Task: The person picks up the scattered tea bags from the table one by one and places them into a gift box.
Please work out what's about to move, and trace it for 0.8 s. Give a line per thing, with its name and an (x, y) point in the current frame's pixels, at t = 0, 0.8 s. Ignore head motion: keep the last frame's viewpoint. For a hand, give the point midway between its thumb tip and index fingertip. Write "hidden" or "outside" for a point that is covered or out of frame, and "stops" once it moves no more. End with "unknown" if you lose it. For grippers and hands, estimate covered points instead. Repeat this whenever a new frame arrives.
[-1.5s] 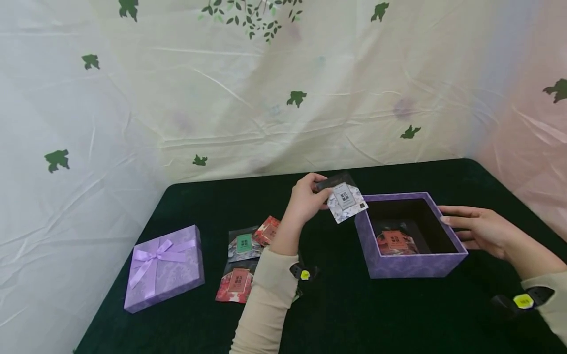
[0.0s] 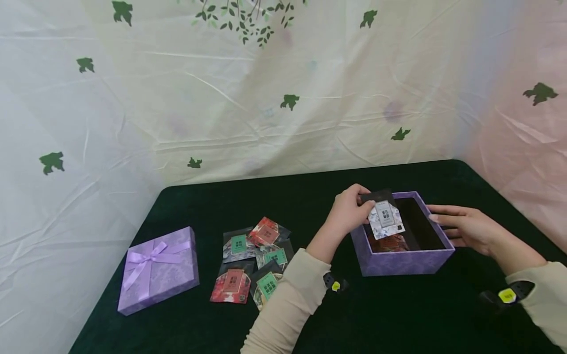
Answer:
white and grey tea bag: (384, 214) (395, 241)
left hand: (373, 200) (392, 214)

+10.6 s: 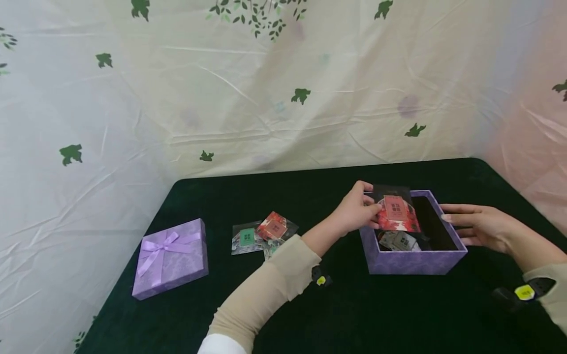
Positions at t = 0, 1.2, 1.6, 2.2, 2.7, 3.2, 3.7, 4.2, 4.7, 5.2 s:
red tea bag: (395, 209) (400, 238) stops
left hand: (380, 198) (369, 208) (346, 213) (319, 231) (295, 243) (287, 249) (286, 253) (285, 255) (278, 266) (277, 256)

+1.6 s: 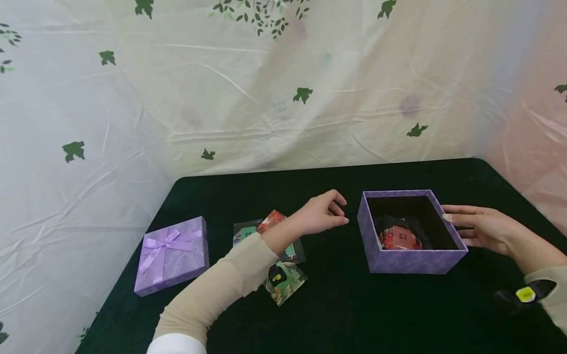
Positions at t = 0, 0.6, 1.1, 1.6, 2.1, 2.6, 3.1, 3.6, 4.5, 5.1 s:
green-label tea bag with yellowish print: (285, 282) (285, 282) (285, 282) (285, 282) (282, 280) (283, 280) (281, 279) (283, 270) (310, 248) (333, 230)
left hand: (347, 212) (320, 230) (296, 241) (287, 248) (287, 252) (286, 254) (278, 264) (278, 255) (301, 234) (324, 215)

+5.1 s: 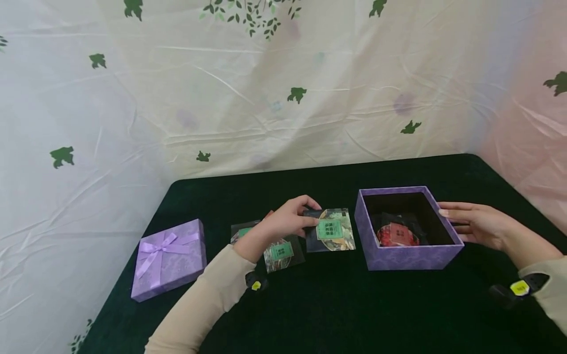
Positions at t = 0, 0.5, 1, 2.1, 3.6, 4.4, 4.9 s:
green-label tea bag with yellowish print: (330, 229) (353, 217) (374, 209) (403, 218) (400, 239) stops
left hand: (321, 215) (341, 202) (362, 194) (391, 202) (343, 203) (309, 225) (289, 237)

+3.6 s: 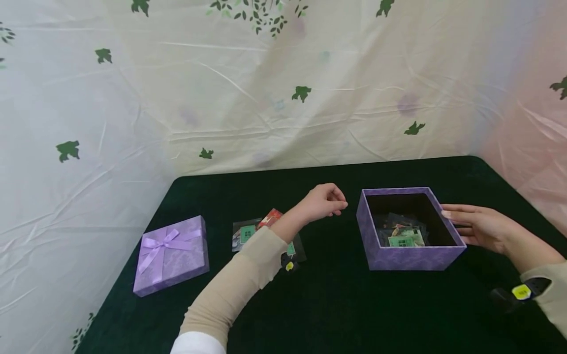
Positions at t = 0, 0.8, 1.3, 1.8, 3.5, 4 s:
left hand: (346, 202) (312, 224) (291, 236) (288, 244) (279, 241) (286, 242)

